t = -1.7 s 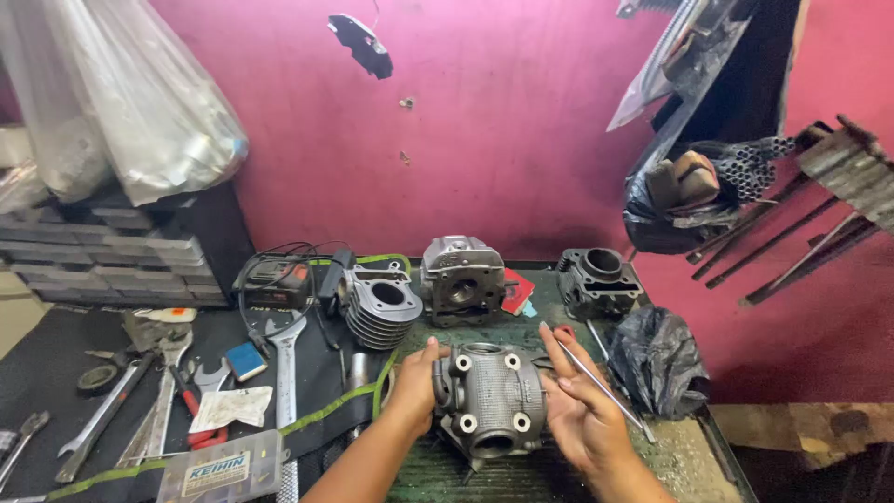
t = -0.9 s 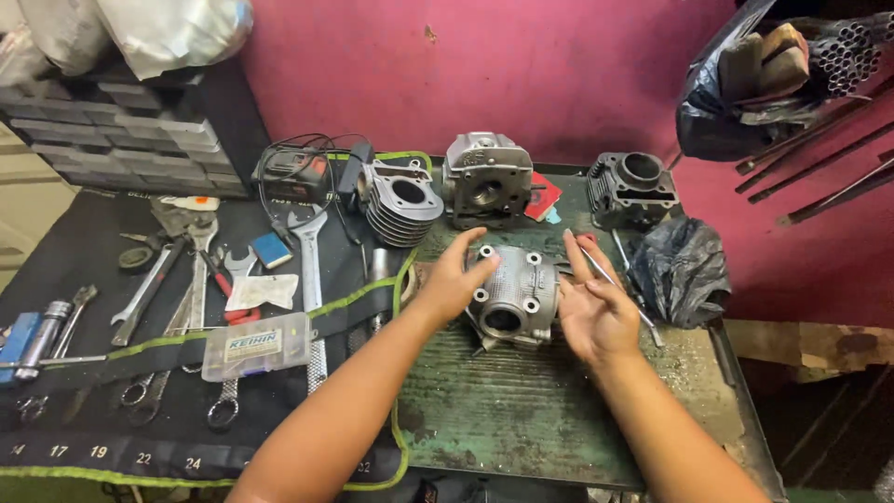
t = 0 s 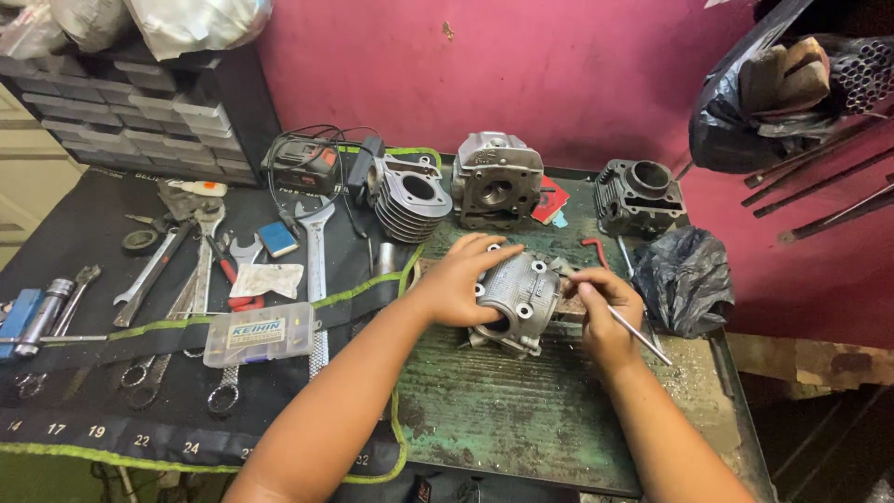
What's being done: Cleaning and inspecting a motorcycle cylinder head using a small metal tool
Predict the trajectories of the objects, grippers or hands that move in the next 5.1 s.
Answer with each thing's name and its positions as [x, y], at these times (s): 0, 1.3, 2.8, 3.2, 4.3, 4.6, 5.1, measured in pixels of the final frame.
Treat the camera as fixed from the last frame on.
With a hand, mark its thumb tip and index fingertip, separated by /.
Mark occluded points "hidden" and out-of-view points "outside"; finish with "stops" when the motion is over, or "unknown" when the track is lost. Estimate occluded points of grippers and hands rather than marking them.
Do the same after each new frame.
silver cylinder head with domed four-hole top: [514, 300] [516, 296] [519, 292] [518, 292] [519, 293] [517, 292] [510, 278]
thin metal scraper rod: [631, 330] [616, 280] [624, 285] [618, 287] [615, 290] [613, 295] [595, 300]
left hand: [495, 316]/[519, 249] [519, 338]/[525, 250] [519, 333]/[524, 248] [518, 331]/[523, 245] [517, 333]/[521, 246] [511, 332]/[521, 249] [515, 318]/[521, 233]
right hand: [580, 286]/[574, 278] [558, 294]/[556, 302] [574, 290]/[570, 298] [567, 291]/[561, 298] [551, 292]/[549, 294] [546, 298]/[544, 295] [526, 296]/[527, 292]

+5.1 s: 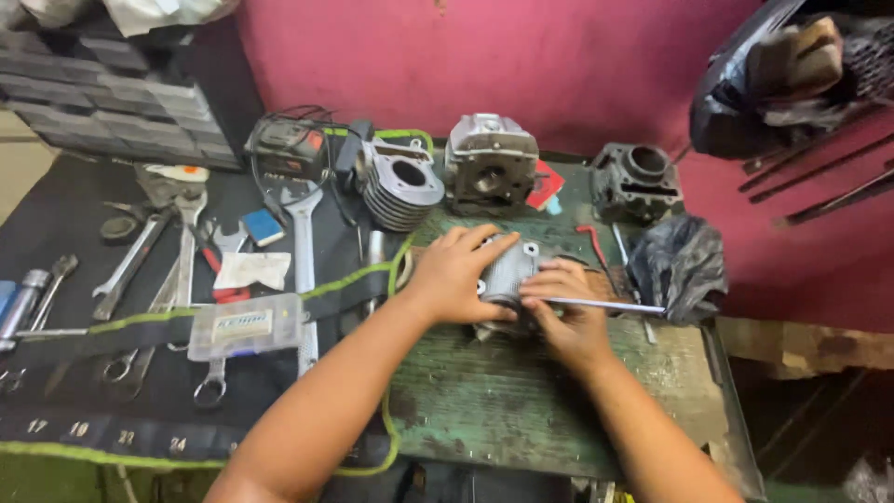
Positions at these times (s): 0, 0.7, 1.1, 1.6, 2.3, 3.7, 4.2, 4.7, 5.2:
silver cylinder head with domed four-hole top: [507, 281] [483, 386] [472, 408] [490, 300] [508, 291] stops
thin metal scraper rod: [594, 303] [562, 406] [550, 418] [573, 307] [598, 314] [591, 297] [588, 300] [583, 304] [604, 299]
left hand: [512, 322]/[517, 235] [492, 438]/[485, 346] [478, 459]/[468, 368] [494, 343]/[494, 256] [510, 333]/[515, 249] [514, 333]/[517, 248] [514, 333]/[517, 250] [514, 332]/[516, 249] [513, 332]/[511, 241]
right hand: [523, 299]/[524, 296] [502, 413]/[497, 410] [494, 431]/[492, 432] [510, 315]/[509, 316] [530, 308]/[527, 305] [529, 299]/[528, 300] [523, 301]/[523, 302] [522, 302]/[522, 303] [535, 295]/[535, 296]

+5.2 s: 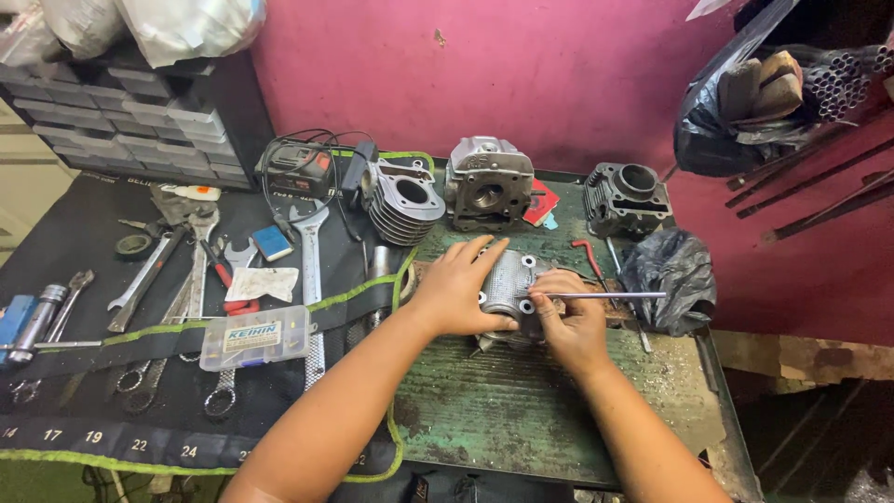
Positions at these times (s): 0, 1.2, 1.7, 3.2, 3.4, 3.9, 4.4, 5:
thin metal scraper rod: [596, 295] [610, 306] [621, 303] [617, 289] [614, 286] [616, 282] [613, 277] [600, 289]
left hand: [510, 328]/[507, 240] [498, 326]/[501, 244] [514, 317]/[493, 245] [501, 337]/[502, 257] stops
right hand: [531, 292]/[531, 293] [547, 289]/[549, 288] [557, 288]/[558, 289] [565, 287]/[563, 288] [566, 287]/[562, 287] [575, 276]/[565, 285] [566, 281]/[560, 289] [544, 305]/[548, 313]

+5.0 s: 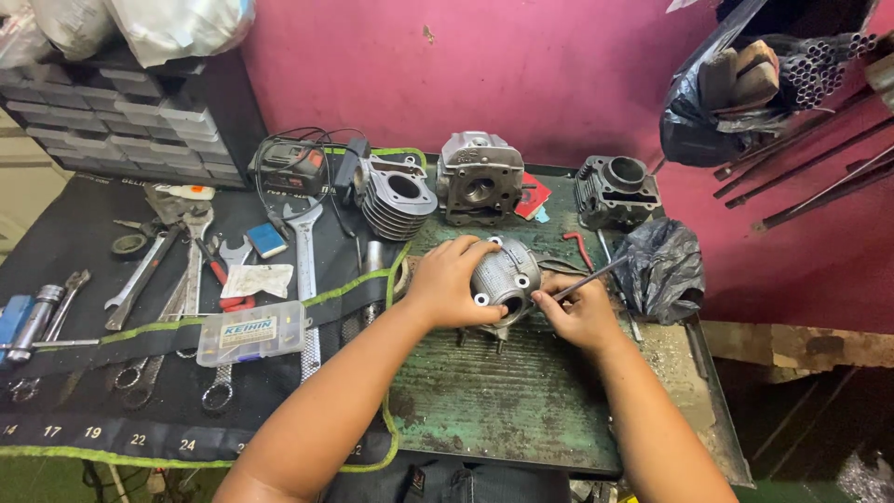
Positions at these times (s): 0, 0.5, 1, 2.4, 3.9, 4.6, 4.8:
thin metal scraper rod: [590, 278] [583, 281] [579, 284] [582, 283] [576, 289] [606, 295] [612, 297]
right hand: [536, 294]/[539, 302] [527, 301]/[532, 306] [525, 306]/[529, 308] [530, 301]/[536, 305] [526, 302]/[532, 309] [549, 280]/[547, 279] [551, 289]/[551, 287]

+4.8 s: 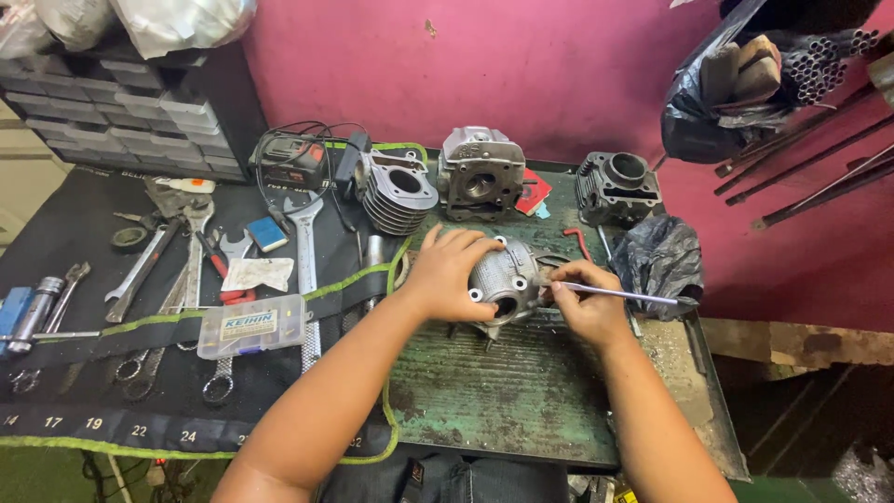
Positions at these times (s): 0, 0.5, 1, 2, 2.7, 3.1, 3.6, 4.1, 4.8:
thin metal scraper rod: [612, 292] [591, 301] [597, 304] [591, 304] [589, 305] [603, 299] [609, 295] stops
right hand: [551, 284]/[551, 282] [528, 310]/[534, 310] [536, 302]/[540, 304] [531, 303]/[536, 305] [532, 300]/[536, 302] [543, 287]/[546, 290] stops

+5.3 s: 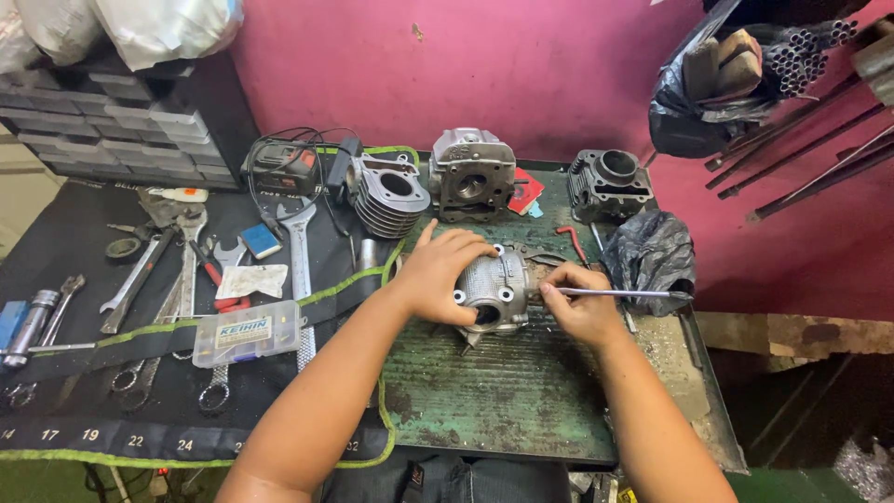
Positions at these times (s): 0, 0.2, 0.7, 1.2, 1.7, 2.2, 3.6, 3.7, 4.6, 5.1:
left hand: [471, 320]/[493, 253] [471, 323]/[495, 256] [473, 313]/[481, 271] [474, 312]/[476, 273] [474, 311]/[476, 272] [472, 311]/[475, 273] [480, 317]/[477, 272] [481, 316]/[475, 273] [503, 319]/[496, 238] [498, 320]/[498, 241]

